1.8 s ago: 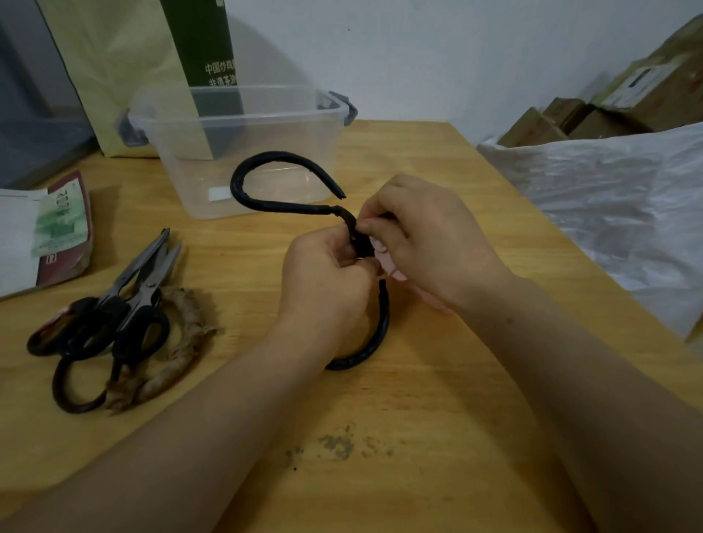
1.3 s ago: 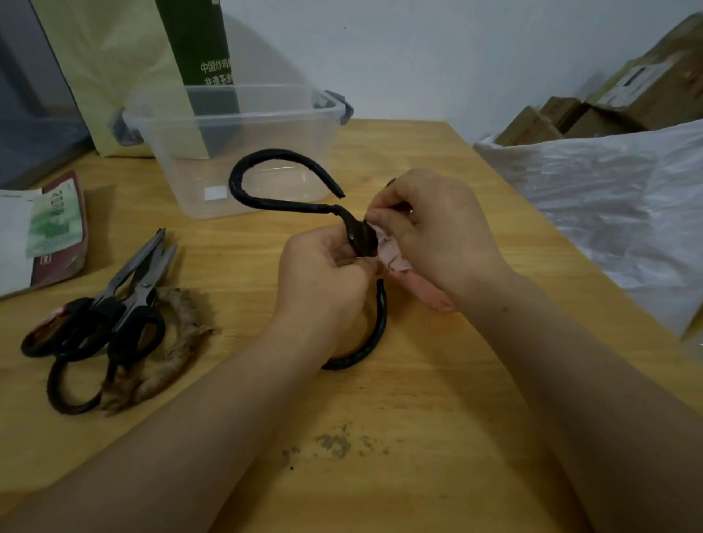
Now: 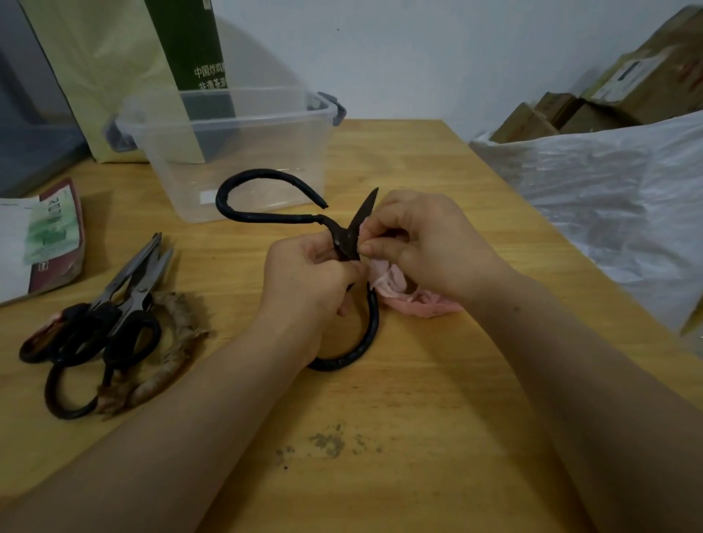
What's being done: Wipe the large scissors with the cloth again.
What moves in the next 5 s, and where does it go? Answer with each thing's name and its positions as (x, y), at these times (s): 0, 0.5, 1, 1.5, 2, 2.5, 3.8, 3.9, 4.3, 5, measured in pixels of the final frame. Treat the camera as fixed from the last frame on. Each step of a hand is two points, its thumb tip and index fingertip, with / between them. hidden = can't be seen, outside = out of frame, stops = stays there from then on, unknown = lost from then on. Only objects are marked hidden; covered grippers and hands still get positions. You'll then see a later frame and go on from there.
large black loop-handled scissors: (341, 242) (339, 243) (346, 239) (338, 237) (342, 236) (343, 229) (359, 227) (362, 227) (359, 227) (352, 225)
pink cloth: (404, 292) (403, 287) (413, 274) (418, 281) (422, 279) (437, 275) (410, 244) (414, 237) (443, 232) (419, 253)
left hand: (367, 265)/(373, 244) (364, 267)/(372, 245) (366, 264)/(376, 238) (354, 244)/(362, 251) (359, 244)/(369, 245) (355, 236)/(363, 237) (368, 244)/(384, 228) (371, 243)/(389, 230) (367, 240)/(381, 227) (366, 240)/(380, 228)
right hand: (361, 246)/(356, 246) (367, 236)/(362, 233) (378, 203)/(375, 203) (369, 239)/(365, 234) (371, 234)/(368, 237) (394, 232)/(389, 237) (378, 185)/(382, 184) (390, 173)/(397, 175) (457, 142)/(462, 150) (377, 234)/(392, 211)

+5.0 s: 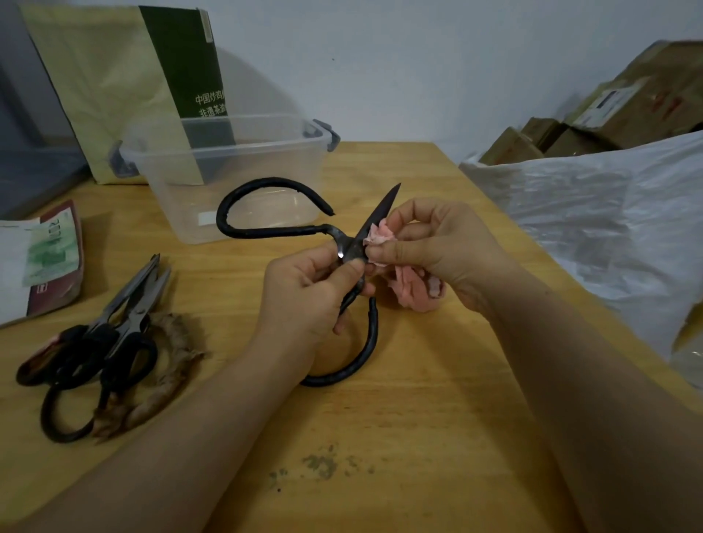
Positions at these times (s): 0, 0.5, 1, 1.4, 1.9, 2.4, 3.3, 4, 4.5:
large black loop-handled scissors: (345, 248) (343, 244) (327, 241) (341, 247) (346, 249) (358, 255) (337, 251) (339, 260) (342, 253)
pink cloth: (409, 275) (403, 269) (440, 222) (379, 254) (381, 263) (402, 233) (383, 268) (393, 284) (425, 259)
left hand: (358, 262)/(372, 251) (355, 258)/(366, 245) (335, 253)/(349, 256) (353, 260)/(368, 248) (361, 265)/(375, 258) (366, 272)/(377, 272) (341, 260)/(358, 267) (343, 268)/(353, 280) (342, 263)/(355, 262)
right hand: (369, 257)/(383, 235) (364, 219)/(384, 217) (429, 196)/(441, 184) (392, 233)/(376, 224) (371, 243)/(365, 242) (417, 193)/(412, 200) (348, 270)/(366, 232) (364, 271)/(374, 252) (415, 201)/(425, 198)

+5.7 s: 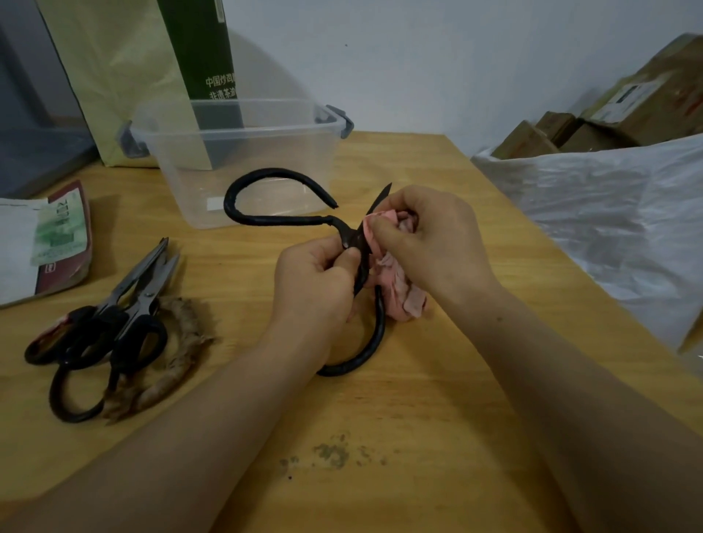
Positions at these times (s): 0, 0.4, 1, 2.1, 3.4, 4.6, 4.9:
large black loop-handled scissors: (349, 240) (350, 234) (357, 235) (340, 237) (336, 230) (321, 192) (331, 215)
pink cloth: (395, 273) (399, 282) (405, 278) (405, 294) (449, 265) (433, 244) (443, 198)
left hand: (353, 251)/(374, 258) (358, 246)/(382, 248) (362, 244)/(390, 242) (343, 240)/(360, 247) (336, 233)/(351, 232) (329, 190)/(349, 190) (328, 204)/(343, 209)
right hand: (370, 213)/(370, 213) (362, 226)/(372, 225) (381, 211)/(389, 212) (373, 257)/(375, 255) (439, 208)/(432, 208) (449, 163)/(435, 188) (434, 151)/(427, 156)

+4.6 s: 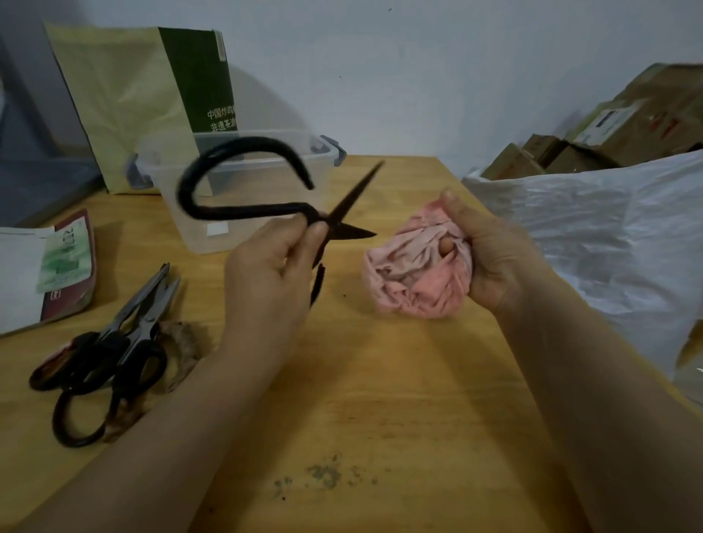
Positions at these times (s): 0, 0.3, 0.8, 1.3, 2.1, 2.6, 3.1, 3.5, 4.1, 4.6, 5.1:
large black loop-handled scissors: (313, 222) (324, 241) (323, 264) (335, 266) (329, 270) (332, 278) (317, 264) (322, 265) (328, 275) (332, 273) (333, 272)
pink cloth: (421, 267) (426, 226) (351, 257) (365, 247) (400, 290) (397, 303) (444, 309) (453, 294) (368, 308) (374, 297) (380, 241)
left hand: (320, 220)/(339, 219) (320, 232)/(335, 236) (317, 246)/(344, 257) (330, 248)/(354, 262) (326, 258)/(341, 265) (328, 262)/(346, 272) (305, 249)/(324, 258) (311, 249)/(330, 258) (324, 260)/(340, 266) (325, 257)/(344, 262) (329, 260)/(346, 273)
right hand: (432, 193)/(421, 214) (417, 183)/(411, 188) (334, 259)/(335, 253) (352, 235)/(348, 227) (365, 256)/(361, 250) (345, 265)/(345, 263) (430, 244)/(423, 236) (415, 274)/(412, 272) (341, 262)/(338, 265) (349, 254)/(345, 246) (384, 209)/(379, 187)

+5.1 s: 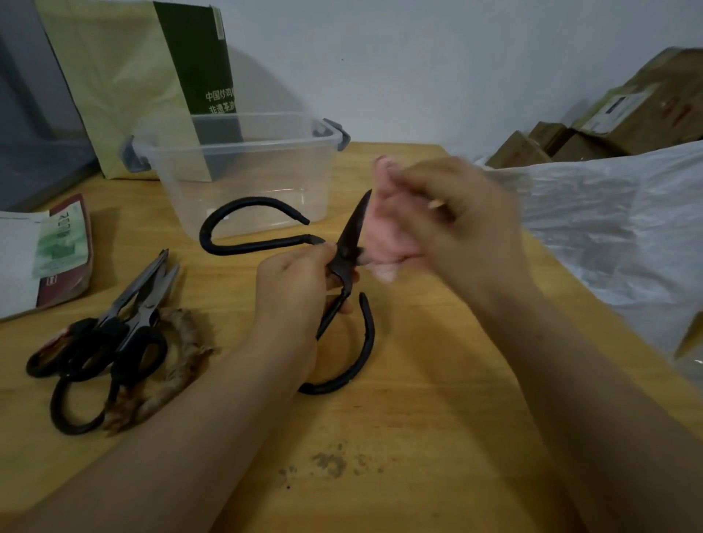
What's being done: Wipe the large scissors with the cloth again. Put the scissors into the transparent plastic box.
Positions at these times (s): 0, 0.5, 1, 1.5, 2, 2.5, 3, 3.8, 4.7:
large black loop-handled scissors: (338, 258) (364, 261) (330, 211) (316, 149) (366, 71) (438, 73) outside outside (197, 173)
pink cloth: (389, 225) (422, 246) (490, 247) stops
transparent plastic box: (237, 173) (237, 173) (237, 173) (237, 173) (237, 173) (237, 173) (237, 173) (334, 173) (284, 169)
left hand: (334, 246)/(352, 259) (366, 259)/(381, 265) (327, 226)/(343, 228) (323, 209)/(342, 196) (212, 178)/(226, 183) (347, 164)/(373, 180) (264, 169)/(265, 124) (298, 115)/(300, 109) (101, 211)/(119, 212)
right hand: (392, 193)/(387, 170) (427, 200)/(415, 191) (447, 206)/(417, 196) (362, 231)/(352, 252) (397, 177)/(370, 220) (379, 195)/(369, 231) (377, 112)/(415, 89) (328, 92)/(339, 124) (232, 114)/(222, 120)

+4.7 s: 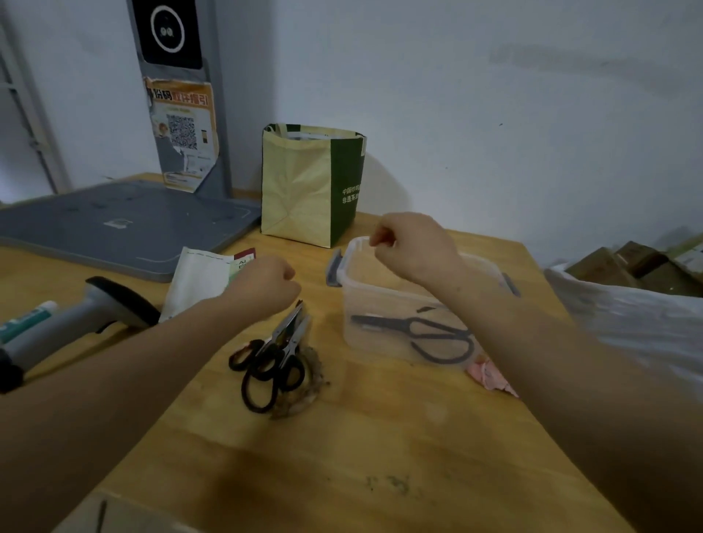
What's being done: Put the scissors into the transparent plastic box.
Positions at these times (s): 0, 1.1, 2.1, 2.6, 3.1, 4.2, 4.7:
small black-handled scissors: (285, 354) (307, 266) (427, 336) stops
black scissors with red-patched handle: (264, 344) (264, 344) (264, 344) (258, 343) (247, 352) (379, 236) (392, 239)
scissors with fabric-wrapped handle: (286, 376) (286, 376) (286, 376) (286, 376) (284, 361) (458, 301) (438, 318)
left hand: (293, 283)/(301, 285) (279, 265)/(294, 263) (278, 297)/(277, 286) (280, 336)/(267, 339) (269, 339)/(259, 342) (376, 228)/(381, 224) (383, 230)/(382, 227)
right hand: (379, 242)/(371, 243) (298, 271)/(297, 274) (417, 312)/(419, 307) (310, 300)/(307, 304) (298, 332)/(300, 351) (448, 318)/(439, 305) (408, 231)/(412, 250)

